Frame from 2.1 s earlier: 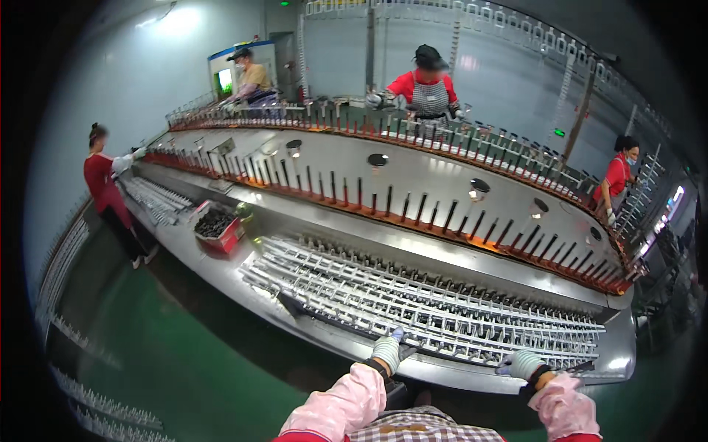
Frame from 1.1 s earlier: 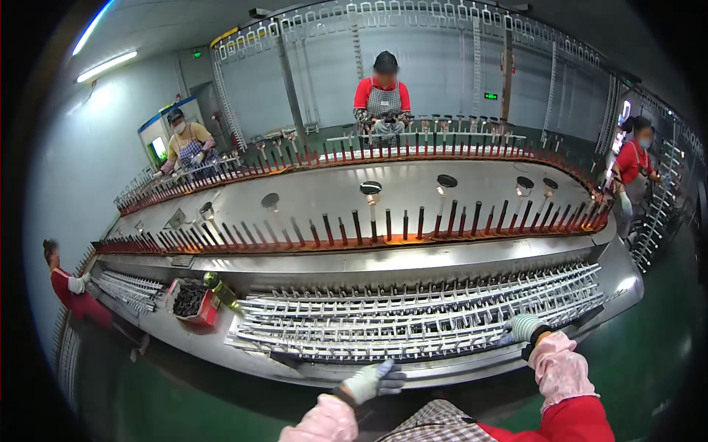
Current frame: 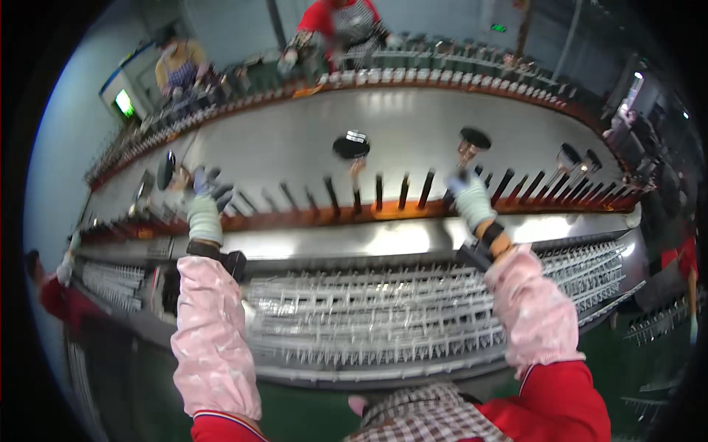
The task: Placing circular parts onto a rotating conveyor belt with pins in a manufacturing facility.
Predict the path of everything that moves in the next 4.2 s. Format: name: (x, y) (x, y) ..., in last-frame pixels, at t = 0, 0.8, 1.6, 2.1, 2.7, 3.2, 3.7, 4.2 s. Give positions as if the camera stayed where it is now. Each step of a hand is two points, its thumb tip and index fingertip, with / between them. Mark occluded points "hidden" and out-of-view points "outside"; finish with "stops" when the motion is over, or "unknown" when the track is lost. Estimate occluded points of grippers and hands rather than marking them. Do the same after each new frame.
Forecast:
long white metal rack: (393, 370) (393, 370) (436, 340) (402, 362) (411, 368) (416, 347) (402, 354) (400, 374)
black round part: (167, 171) (308, 358) (326, 347) (307, 387) (314, 403) (317, 374) (321, 400) (321, 400)
black round part: (475, 139) (387, 403) (376, 388) stops
black round part: (593, 160) (593, 160) (593, 160) (440, 138) (437, 309) (414, 343) (428, 386) (428, 386)
black round part: hidden hidden (652, 191) (652, 191) (652, 191) (652, 191) (652, 191) (555, 167)
left hand: (201, 176)/(208, 172) (339, 346)/(342, 339) (344, 327)/(338, 322) (316, 355)/(308, 351) (319, 358)/(315, 353) (324, 337)/(320, 335) (311, 348)/(308, 346) (302, 370)/(293, 361)
right hand: (452, 180)/(456, 177) (383, 348)/(383, 338) (414, 306)/(410, 297) (447, 185)/(459, 170) (407, 326)/(404, 315) (400, 345)/(401, 341) (486, 224)/(489, 211) (466, 169)/(465, 168)

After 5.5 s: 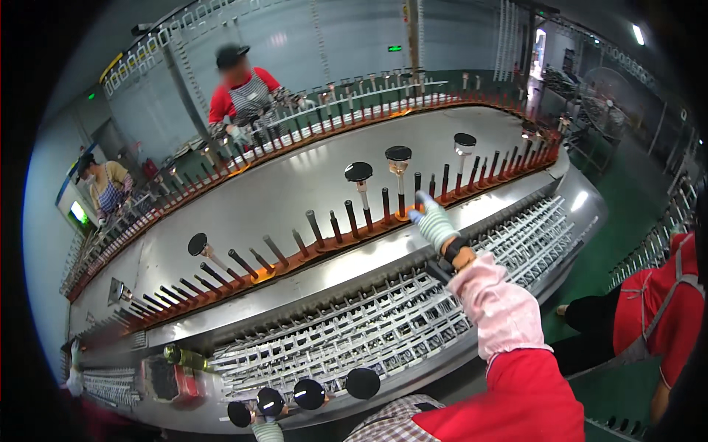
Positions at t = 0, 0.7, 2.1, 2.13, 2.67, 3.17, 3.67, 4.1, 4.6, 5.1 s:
long white metal rack: (360, 390) (369, 384) (394, 382) (392, 386) (397, 371) (392, 361) (391, 364) (390, 361) (382, 388) (388, 380)
black round part: (398, 154) (420, 284) (422, 359) stops
black round part: hidden (515, 125) (444, 147) (434, 152) (482, 324) (442, 337) (432, 343) (463, 341) stops
black round part: hidden hidden hidden hidden (558, 129) (558, 129) (558, 129) (558, 129) (455, 139) (526, 271)
left hand: (269, 405)/(268, 403) (260, 405)/(252, 401) (379, 385)/(376, 379) (380, 386)/(376, 380) (374, 374)/(372, 369) (370, 361)/(369, 362) (370, 367)/(366, 364) (373, 368)/(370, 364) (366, 386)/(364, 380) (372, 378)/(371, 370)
right hand: (414, 214)/(421, 197) (397, 321)/(393, 307) (420, 183)/(424, 180) (416, 183)/(418, 184) (426, 354)/(417, 345) (413, 356)/(405, 347) (412, 358)/(407, 350) (427, 317)/(418, 313) (419, 181)/(422, 177) (449, 317)/(445, 311)

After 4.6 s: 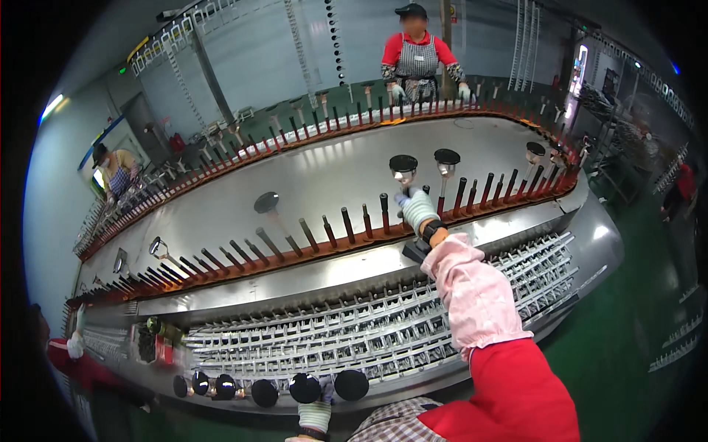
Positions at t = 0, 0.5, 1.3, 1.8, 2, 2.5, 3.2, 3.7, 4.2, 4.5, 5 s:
long white metal rack: (337, 392) (341, 386) (342, 364) (329, 382) (320, 395) (305, 409) (323, 375) (312, 371) (300, 400) (294, 400) (296, 388)
black round part: (403, 165) (414, 337) (399, 346) (399, 366) stops
black round part: (535, 149) (535, 149) (535, 149) (535, 149) (417, 162) (397, 127) (450, 333) (448, 345) stops
black round part: hidden hidden hidden hidden (553, 144) (553, 144) (553, 144) (553, 144) (447, 152) (525, 191) (478, 331)
left hand: (322, 387)/(322, 381) (326, 381)/(327, 373) (328, 361)/(329, 363) (315, 378)/(317, 377) (305, 394)/(302, 389) (289, 402)/(285, 395) (308, 372)/(310, 369) (297, 368)/(301, 365) (305, 391)/(301, 386) (274, 398)/(274, 394) (290, 378)/(288, 378)
right hand: (397, 196)/(403, 192) (395, 342)/(392, 335) (393, 355)/(391, 345) (428, 247)/(431, 231) (408, 205)/(418, 192) (361, 172)/(360, 171) (421, 351)/(421, 344) (437, 329)/(426, 324) (422, 193)/(423, 191) (415, 249)/(410, 246) (446, 354)/(444, 346)

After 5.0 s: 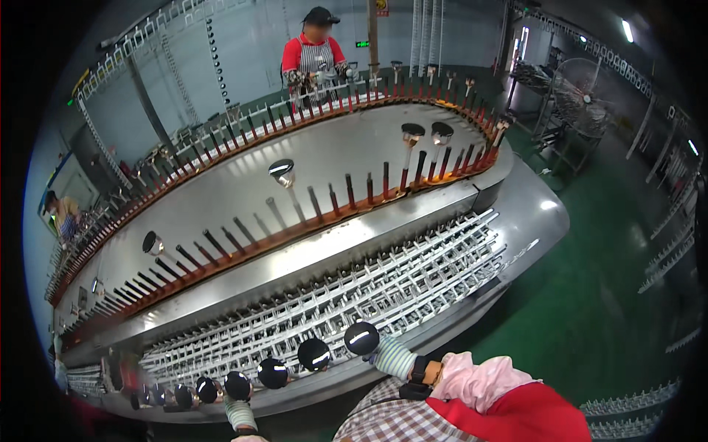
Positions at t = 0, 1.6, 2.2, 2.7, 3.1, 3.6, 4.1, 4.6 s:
long white metal rack: (249, 392) (238, 390) (238, 397) (246, 394) (240, 384) (239, 383) (232, 387) (238, 379)
black round part: (413, 130) (413, 318) (426, 316) stops
black round part: hidden (457, 115) (457, 115) (431, 118) (472, 272) (434, 289) (433, 311) (433, 311)
left hand: (242, 383)/(240, 384) (238, 379)/(234, 380) (238, 398)/(235, 395) (355, 383)/(343, 371) (349, 355)/(348, 354) (344, 349)/(335, 345) (327, 356)/(326, 356) (337, 360)/(330, 360)
right hand: (368, 353)/(366, 345) (406, 336)/(397, 330) (428, 183)/(434, 168) (398, 158)/(394, 158) (437, 303)/(433, 297) (426, 308)/(425, 306) (470, 177)/(471, 164) (450, 139)/(448, 140)

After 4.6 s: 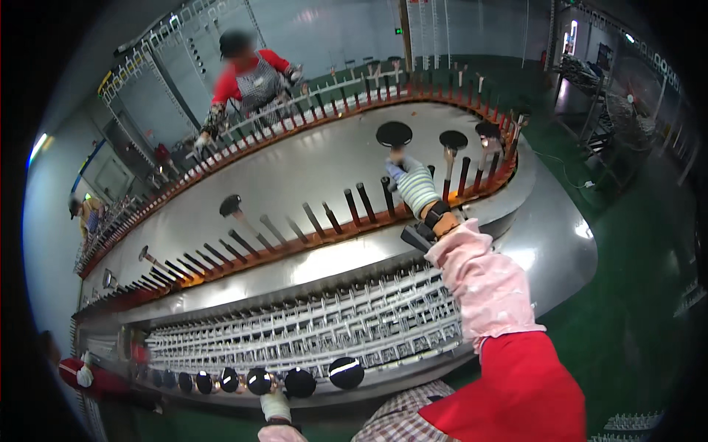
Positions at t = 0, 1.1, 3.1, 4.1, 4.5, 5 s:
long white metal rack: (194, 387) (187, 398) (176, 414) (216, 383) (348, 368) (465, 278)
black round part: (204, 382) (204, 382) (204, 382) (204, 382) (239, 404) outside
black round part: (229, 380) (229, 380) (229, 380) (229, 380) (272, 404) outside
black round part: (259, 381) (259, 381) (259, 381) (259, 381) (288, 323) (366, 184)
black round part: (300, 382) (300, 382) (300, 382) (300, 382) (295, 378) (439, 214)
black round part: (346, 372) (346, 372) (346, 372) (346, 372) (343, 344) (480, 225)
black round part: (394, 135) (384, 361) (384, 361) (384, 361) (398, 325) (517, 245)
black round part: (487, 130) (487, 130) (487, 130) (487, 130) (467, 302) (539, 253)
black round part: hidden hidden (292, 166) (491, 301) (497, 273) (564, 265)
left hand: (279, 382)/(275, 380) (265, 380)/(266, 382) (249, 402)/(251, 399) (250, 391)/(253, 385) (262, 354)/(265, 347) (314, 213)/(324, 205)
right hand: (389, 166)/(390, 165) (396, 229)/(401, 209) (298, 200)/(300, 192) (478, 315)/(476, 307) (479, 290)/(479, 283) (512, 296)/(519, 286)

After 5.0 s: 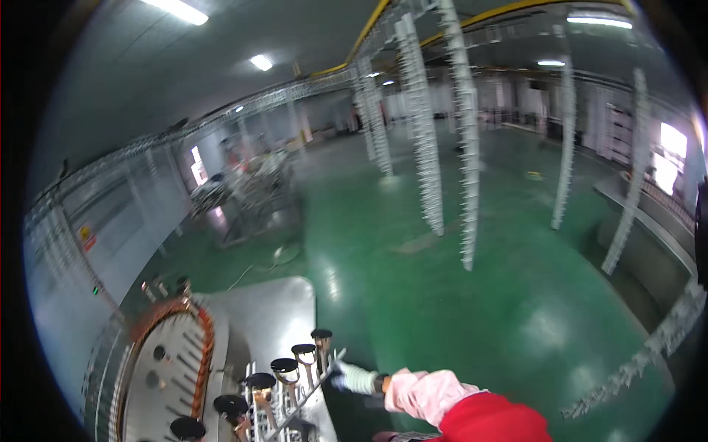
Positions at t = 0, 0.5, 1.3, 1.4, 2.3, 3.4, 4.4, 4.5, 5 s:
long white metal rack: (297, 411) (266, 207) (590, 126) (597, 131) hidden hidden (635, 318) stops
black round part: hidden outside (592, 10) (587, 6) hidden hidden hidden hidden hidden
black round part: hidden (309, 49) (590, 29) (587, 26) hidden hidden hidden hidden hidden
black round part: hidden (319, 103) (591, 53) (589, 52) hidden hidden hidden hidden hidden
black round part: hidden (378, 118) (584, 80) (585, 82) hidden hidden hidden hidden hidden
black round part: hidden (395, 185) (583, 112) (585, 117) hidden hidden hidden hidden hidden
black round part: hidden (399, 250) (576, 148) (581, 154) hidden hidden hidden hidden hidden
black round part: outside (403, 290) (567, 183) (572, 190) hidden hidden hidden hidden hidden
black round part: outside (403, 324) (559, 217) (565, 223) hidden hidden hidden hidden hidden
black round part: (188, 429) (397, 387) (586, 240) (596, 244) hidden hidden hidden hidden hidden
black round part: (230, 406) (422, 367) (572, 274) (586, 275) hidden hidden hidden hidden hidden
black round part: (260, 382) (379, 371) (565, 295) (578, 299) hidden hidden hidden hidden hidden
left hand: outside (329, 329)/(324, 315) (558, 145)/(553, 151) (562, 157)/(556, 163) unknown
right hand: (333, 380)/(328, 372) (456, 367)/(455, 355) (567, 342)/(564, 325) (566, 345)/(563, 329) outside unknown

